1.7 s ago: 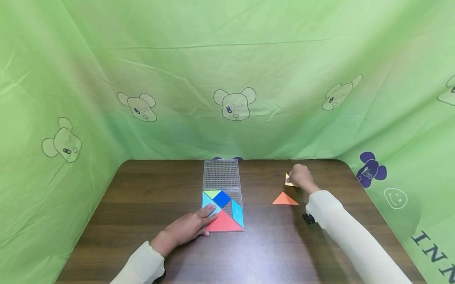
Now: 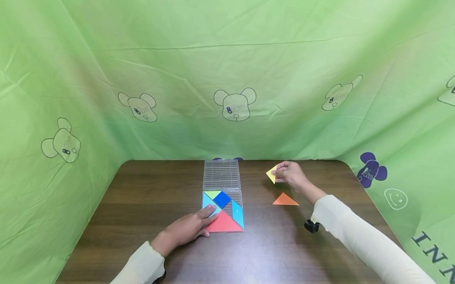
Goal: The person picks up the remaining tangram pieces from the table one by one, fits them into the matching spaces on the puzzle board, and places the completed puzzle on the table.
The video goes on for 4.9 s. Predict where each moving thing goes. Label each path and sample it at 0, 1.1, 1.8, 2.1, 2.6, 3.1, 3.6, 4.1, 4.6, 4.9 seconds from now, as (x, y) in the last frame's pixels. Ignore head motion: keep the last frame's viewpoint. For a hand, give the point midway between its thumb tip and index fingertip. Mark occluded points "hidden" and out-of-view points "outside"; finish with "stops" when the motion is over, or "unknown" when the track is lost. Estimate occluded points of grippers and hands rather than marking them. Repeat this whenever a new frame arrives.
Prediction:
small yellow triangle tangram piece: (272, 174) (252, 179) (240, 188) (235, 195) (229, 204) (227, 207) stops
right hand: (278, 172) (258, 178) (245, 184) (240, 191) (234, 200) (232, 204) stops

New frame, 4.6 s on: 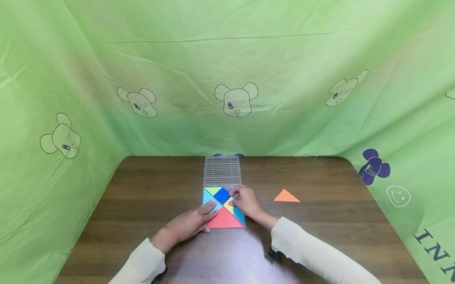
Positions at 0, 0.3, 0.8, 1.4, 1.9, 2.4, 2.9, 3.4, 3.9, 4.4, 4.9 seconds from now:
orange triangle tangram piece: (286, 196) (286, 196) (286, 196) (286, 196) (285, 197) (285, 197) (285, 198) (286, 193) (279, 182) (272, 178) (267, 175)
right hand: (234, 201) (234, 201) (249, 190) (282, 192) (287, 198) (287, 198) (287, 197) (290, 191) (285, 181) (278, 176) (274, 175)

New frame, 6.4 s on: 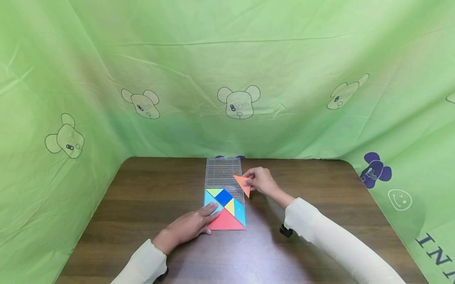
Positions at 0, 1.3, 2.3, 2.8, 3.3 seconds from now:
orange triangle tangram piece: (245, 185) (236, 192) stops
right hand: (247, 183) (239, 191) stops

